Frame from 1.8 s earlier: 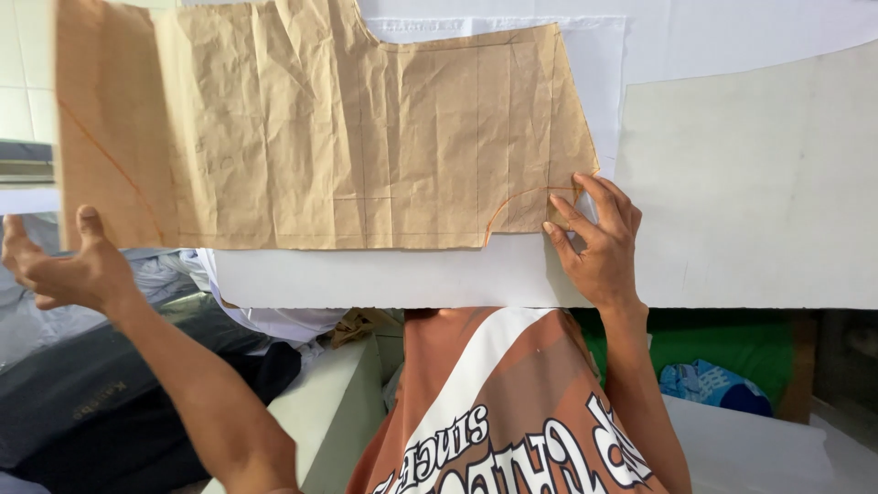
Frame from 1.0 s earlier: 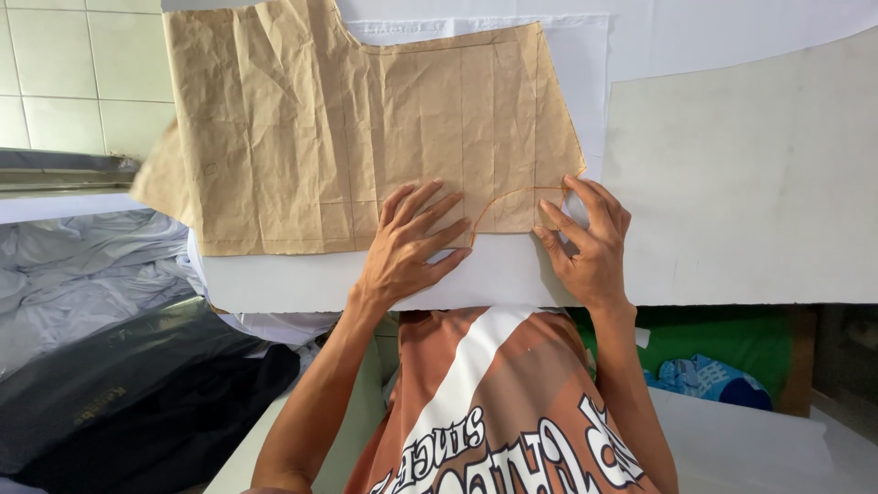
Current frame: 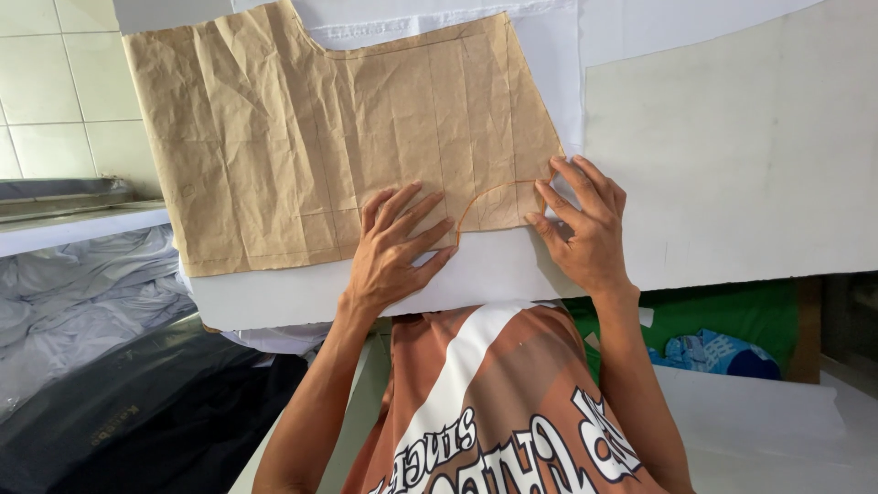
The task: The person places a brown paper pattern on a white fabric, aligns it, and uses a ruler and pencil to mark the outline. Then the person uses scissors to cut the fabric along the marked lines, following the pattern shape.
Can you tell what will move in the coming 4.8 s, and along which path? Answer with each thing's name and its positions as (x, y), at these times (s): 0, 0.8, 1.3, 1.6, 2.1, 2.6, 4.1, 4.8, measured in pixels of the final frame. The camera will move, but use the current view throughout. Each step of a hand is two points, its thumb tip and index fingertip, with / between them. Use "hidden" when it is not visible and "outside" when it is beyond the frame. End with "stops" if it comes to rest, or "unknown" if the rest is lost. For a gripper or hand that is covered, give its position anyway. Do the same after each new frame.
left hand: (456, 245)/(452, 227) (455, 246)/(454, 227) (456, 245)/(453, 229) (456, 246)/(453, 229) (456, 246)/(452, 230) (446, 238)/(447, 231) (496, 126)/(486, 86) (496, 128)/(488, 82)
right hand: (528, 213)/(537, 185) (531, 215)/(531, 200) (539, 209)/(534, 193) (533, 210)/(532, 191) (532, 212)/(532, 191) (532, 212)/(534, 188) (529, 215)/(524, 166) (532, 216)/(521, 160)

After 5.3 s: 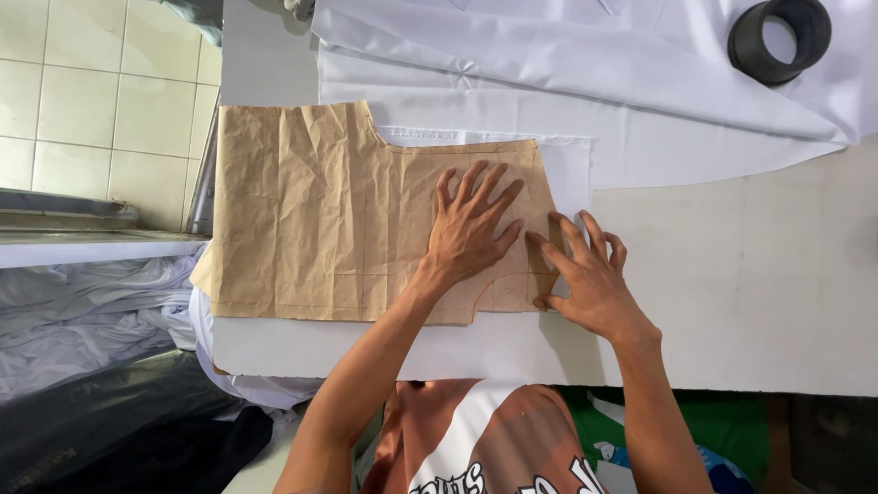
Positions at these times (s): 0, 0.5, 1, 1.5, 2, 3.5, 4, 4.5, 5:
folded white fabric piece: (569, 173) (569, 173) (569, 173) (569, 173) (554, 149) (570, 231) (570, 230) (561, 191) (565, 191)
left hand: (518, 222)/(519, 186) (519, 222)/(520, 188) (520, 222)/(521, 187) (520, 222)/(524, 187) (519, 219)/(524, 181) (526, 215)/(523, 174) (422, 137)/(414, 121) (410, 126)/(406, 129) (416, 127)/(411, 124)
right hand: (536, 302)/(533, 241) (538, 304)/(539, 247) (538, 303)/(535, 243) (543, 213)/(544, 178) (532, 181)/(530, 146) (496, 136)/(504, 135) (508, 130)/(507, 135) (550, 142)/(558, 139) (558, 141)/(563, 131)

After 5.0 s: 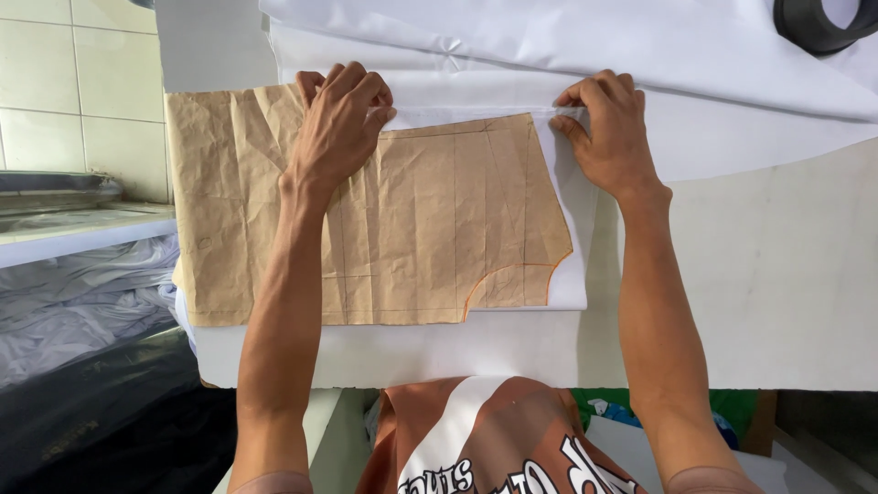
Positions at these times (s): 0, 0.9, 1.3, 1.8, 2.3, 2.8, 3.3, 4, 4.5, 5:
folded white fabric piece: (565, 176) (568, 154) stops
left hand: (390, 113)/(384, 110) (305, 228)/(287, 213) (398, 285)/(390, 268) (454, 303)/(448, 274) stops
right hand: (558, 119)/(563, 107) (567, 232)/(574, 247) (567, 233)/(576, 244) (565, 244)/(574, 251) (566, 241)/(575, 249) (486, 296)/(484, 280) (492, 286)/(493, 246) (495, 298)/(496, 219) stops

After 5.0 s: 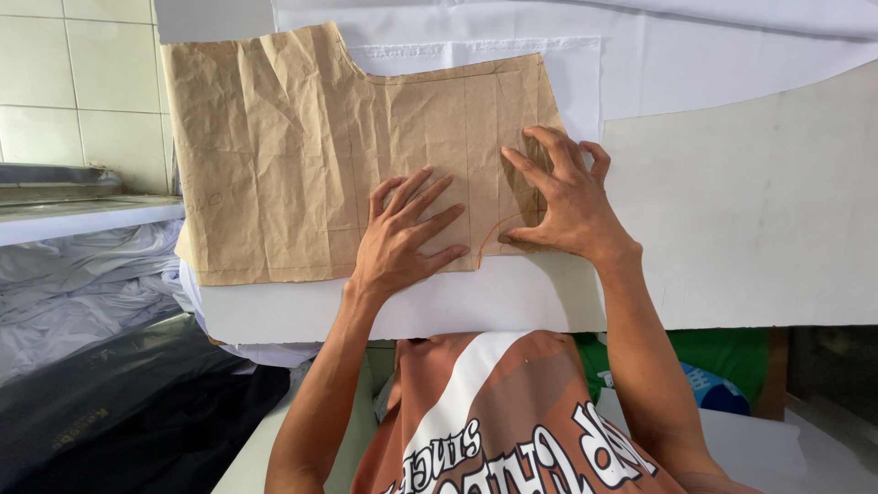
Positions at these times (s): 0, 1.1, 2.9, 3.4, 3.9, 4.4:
folded white fabric piece: (576, 85) (576, 85) (576, 85) (576, 85) (576, 85) (580, 65)

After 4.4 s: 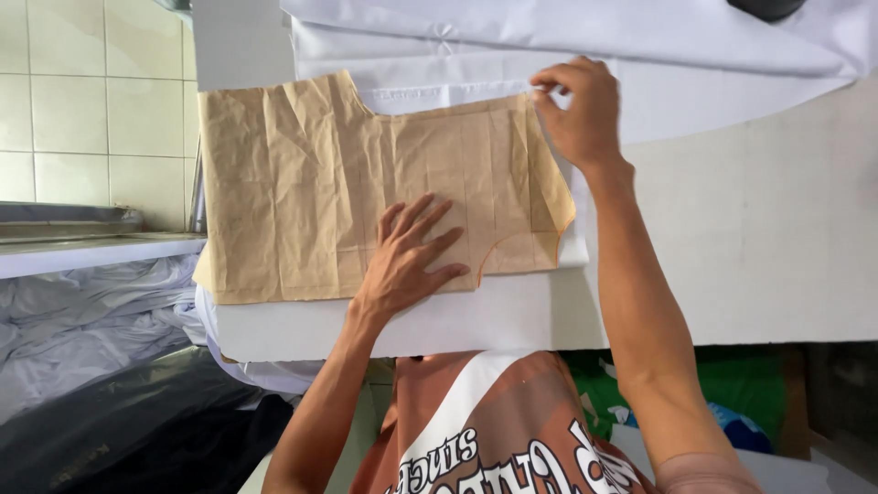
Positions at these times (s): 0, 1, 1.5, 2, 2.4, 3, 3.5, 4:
folded white fabric piece: (562, 103) (562, 112) (566, 104) (566, 129) stops
left hand: (465, 265)/(460, 233) (464, 257)/(456, 233) (462, 258)/(455, 231) (468, 260)/(460, 230) (471, 258)/(462, 228) (411, 216)/(401, 190) (212, 258)/(203, 264) (237, 239)/(219, 236)
right hand: (537, 95)/(528, 86) (437, 77)/(446, 73) (469, 70)/(477, 61) (571, 249)/(580, 263) (557, 263)/(560, 278) (560, 259)/(560, 270) (560, 208)/(561, 225) (574, 254)/(577, 266)

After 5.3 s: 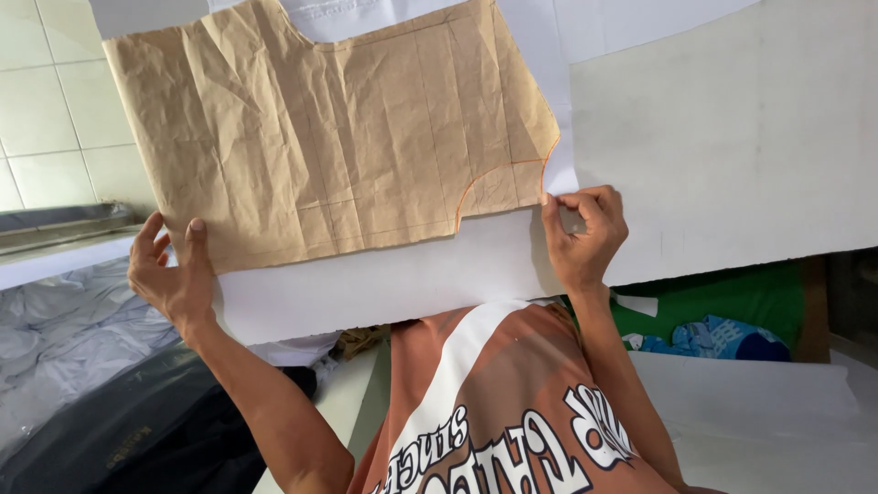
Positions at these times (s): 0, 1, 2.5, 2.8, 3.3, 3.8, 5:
left hand: (198, 218)/(160, 216) (201, 221)/(162, 215) (473, 207)/(455, 149) (469, 216)/(453, 152) (463, 232)/(450, 165) (415, 252)/(416, 240) (462, 186)/(448, 131)
right hand: (547, 193)/(553, 207) (528, 199)/(523, 196) (522, 200)/(525, 149) stops

